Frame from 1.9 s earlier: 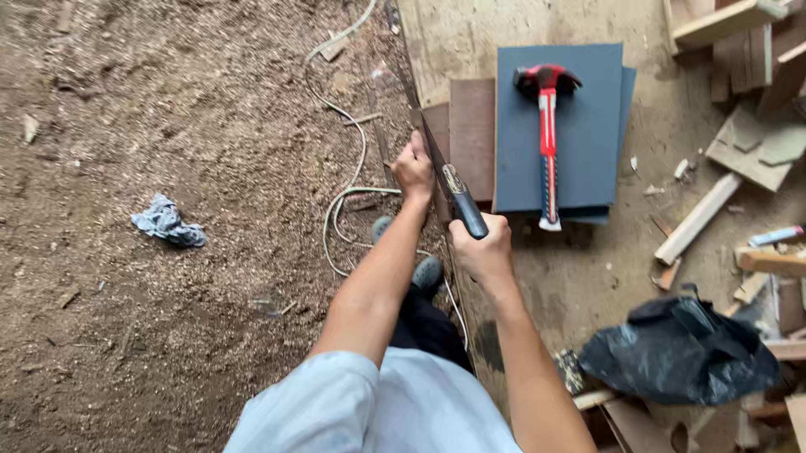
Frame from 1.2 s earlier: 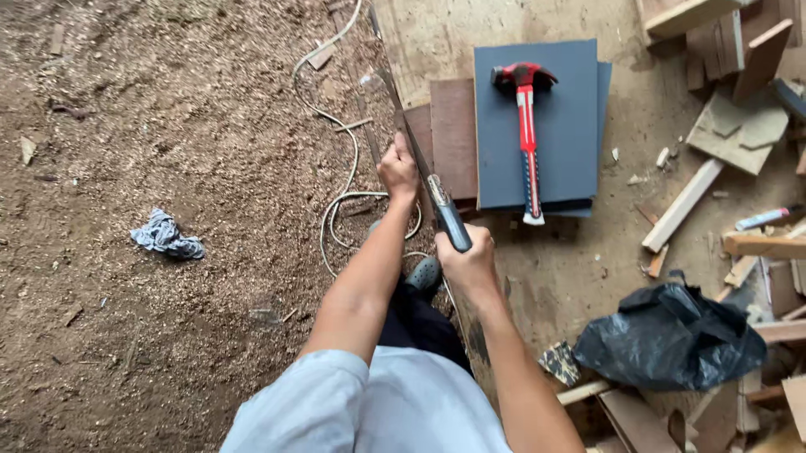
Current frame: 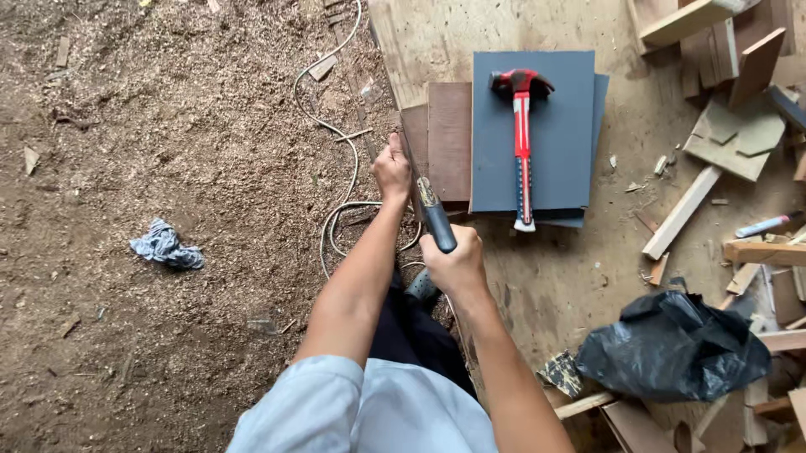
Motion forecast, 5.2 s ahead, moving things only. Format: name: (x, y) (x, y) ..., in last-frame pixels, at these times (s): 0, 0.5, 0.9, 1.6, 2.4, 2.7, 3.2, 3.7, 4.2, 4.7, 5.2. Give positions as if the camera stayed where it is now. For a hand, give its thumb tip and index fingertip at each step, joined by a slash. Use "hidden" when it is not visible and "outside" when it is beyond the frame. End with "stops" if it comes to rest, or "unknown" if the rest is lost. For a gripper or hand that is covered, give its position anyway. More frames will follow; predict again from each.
hand saw with black handle: (421, 182) (435, 226) (443, 232) (431, 209) (457, 260) (406, 157) (440, 231) (445, 253) (410, 168) (409, 170) (458, 282)
right hand: (428, 228)/(436, 244) (451, 292)/(461, 312) (462, 307)/(472, 324) (446, 271)/(455, 287) (473, 327)/(476, 334) (415, 206)/(425, 220) (453, 294)/(461, 308) (465, 329)/(469, 337) (428, 216)/(435, 233) (422, 217)/(435, 233) (470, 346)/(470, 341)

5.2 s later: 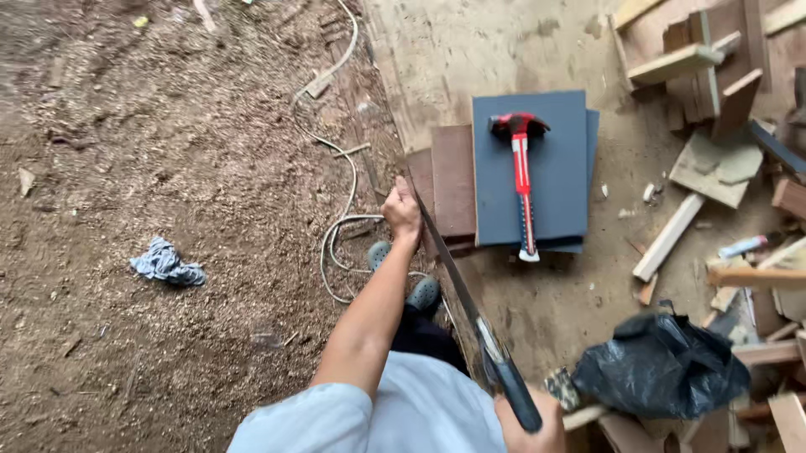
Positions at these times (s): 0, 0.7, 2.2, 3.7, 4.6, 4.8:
hand saw with black handle: (477, 320) (470, 322) (472, 305) (436, 206) (464, 289) (463, 282)
left hand: (398, 174)/(411, 195) (401, 175)/(408, 187) (398, 176)/(409, 199) (398, 155)/(409, 172) (397, 162)/(402, 174) (413, 181)/(412, 182)
right hand: (494, 384)/(492, 378) (487, 393)/(490, 398) (498, 373)/(505, 387) (445, 263)/(452, 279) (480, 353)/(481, 356) (479, 343)/(481, 349)

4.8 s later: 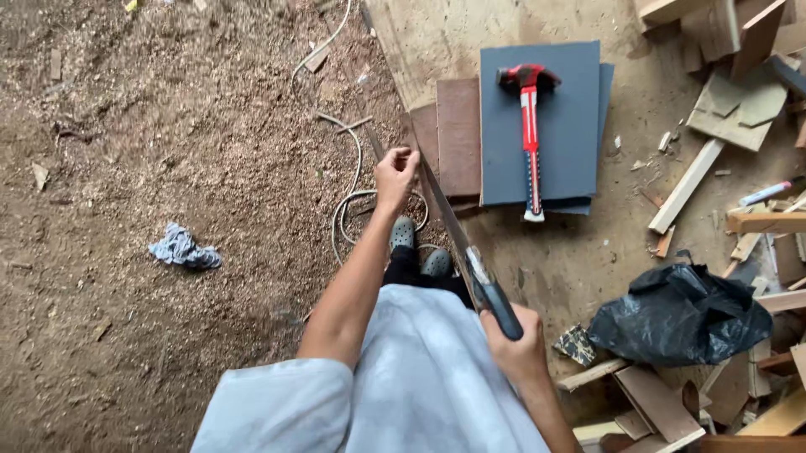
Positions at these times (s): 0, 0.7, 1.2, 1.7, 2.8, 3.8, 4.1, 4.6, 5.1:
hand saw with black handle: (467, 249) (444, 198) (453, 218) (442, 194) (459, 228) (467, 242) (441, 184) (463, 239) (456, 225)
left hand: (415, 154)/(414, 154) (420, 165)/(422, 166) (395, 130)/(412, 152) (395, 135)/(408, 159) (394, 139)/(408, 166) (384, 128)/(402, 155) stops
right hand: (486, 308)/(489, 314) (463, 253)/(471, 266) (470, 281)/(478, 293) (454, 251)/(465, 263) (473, 282)/(482, 298) (485, 308)/(495, 323) (458, 244)/(463, 259) (477, 297)/(487, 309) (478, 293)/(488, 307)

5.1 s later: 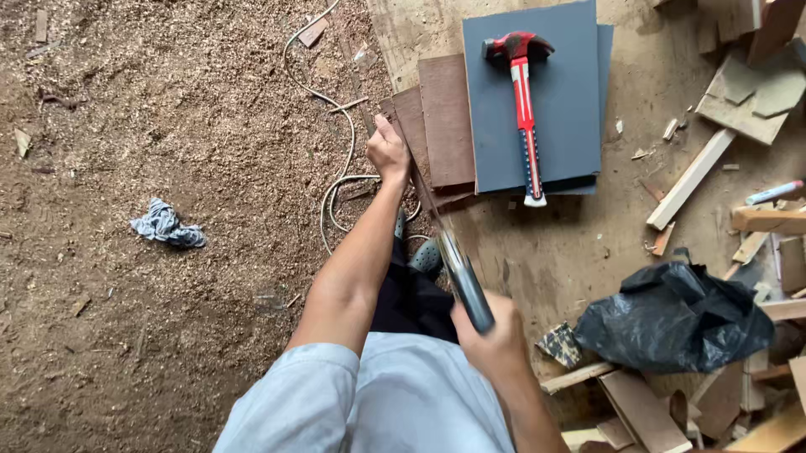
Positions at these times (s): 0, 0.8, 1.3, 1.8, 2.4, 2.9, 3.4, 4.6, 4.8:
hand saw with black handle: (443, 234) (451, 245) (423, 192) (436, 218) (436, 204) (432, 168) (432, 178) (447, 219) (454, 238)
left hand: (380, 123)/(401, 148) (381, 117)/(400, 146) (387, 124)/(402, 152) (385, 125)/(404, 154) (388, 135)/(408, 160) (394, 137)/(407, 157) (403, 152)/(406, 164) (403, 141)/(405, 146) (405, 145)/(404, 147)
right hand: (461, 309)/(472, 325) (465, 320)/(499, 286) (429, 248)/(439, 236) (449, 284)/(462, 272) (455, 270)/(466, 252) (456, 217)/(467, 202) (459, 228)/(471, 210) (461, 277)/(474, 260) (470, 311)/(483, 293)

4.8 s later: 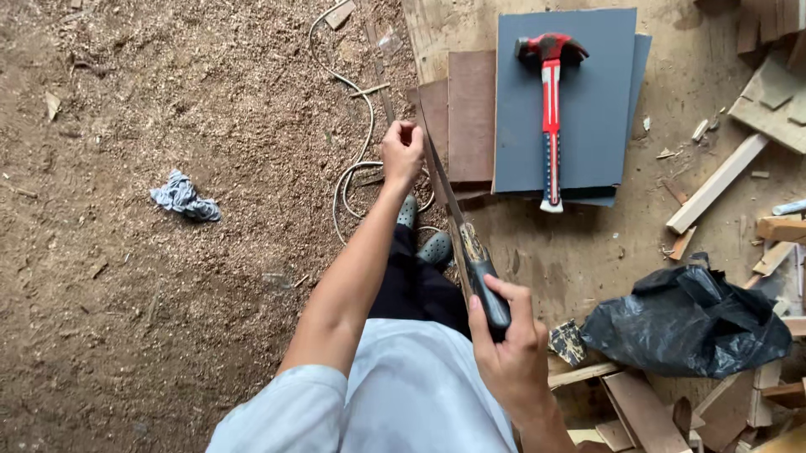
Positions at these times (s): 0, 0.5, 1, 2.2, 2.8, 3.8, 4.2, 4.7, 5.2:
hand saw with black handle: (461, 225) (463, 230) (466, 233) (465, 238) (462, 260) (436, 188) (467, 296) (473, 305) (453, 232)
left hand: (418, 132)/(416, 134) (399, 86)/(411, 106) (406, 141)/(418, 155) (407, 118)/(417, 137) (407, 115)/(415, 129) (401, 108)/(412, 129) (407, 112)/(417, 126) (408, 111)/(419, 134) (408, 109)/(419, 134)
right hand: (473, 300)/(488, 283) (478, 310)/(503, 277) (478, 306)/(476, 315) (477, 313)/(488, 335) (473, 330)/(480, 340) (441, 245)/(450, 263) (473, 356)/(475, 352) (480, 379)/(484, 390) (463, 304)/(466, 318)

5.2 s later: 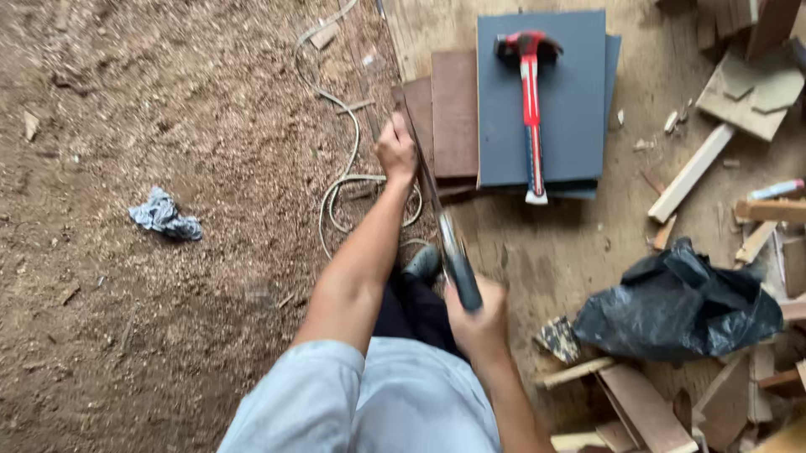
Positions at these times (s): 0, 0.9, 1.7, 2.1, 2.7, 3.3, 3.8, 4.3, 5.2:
hand saw with black handle: (441, 214) (430, 189) (423, 186) (428, 181) (427, 184) (429, 171) (430, 165) (445, 187) (421, 145)
left hand: (394, 112)/(405, 136) (381, 120)/(389, 138) (416, 181)/(418, 176) (415, 183)/(416, 179) (419, 179)/(418, 175) (431, 190)/(421, 156) (434, 197)/(426, 157) (432, 193)/(427, 142) (428, 195)/(420, 148)
right hand: (453, 283)/(457, 296) (442, 246)/(445, 255) (434, 241)/(444, 258) (442, 233)/(447, 251) (440, 236)/(445, 253) (454, 228)/(464, 205) (452, 213)/(463, 193) (472, 224)/(484, 201) (439, 177)/(451, 161)

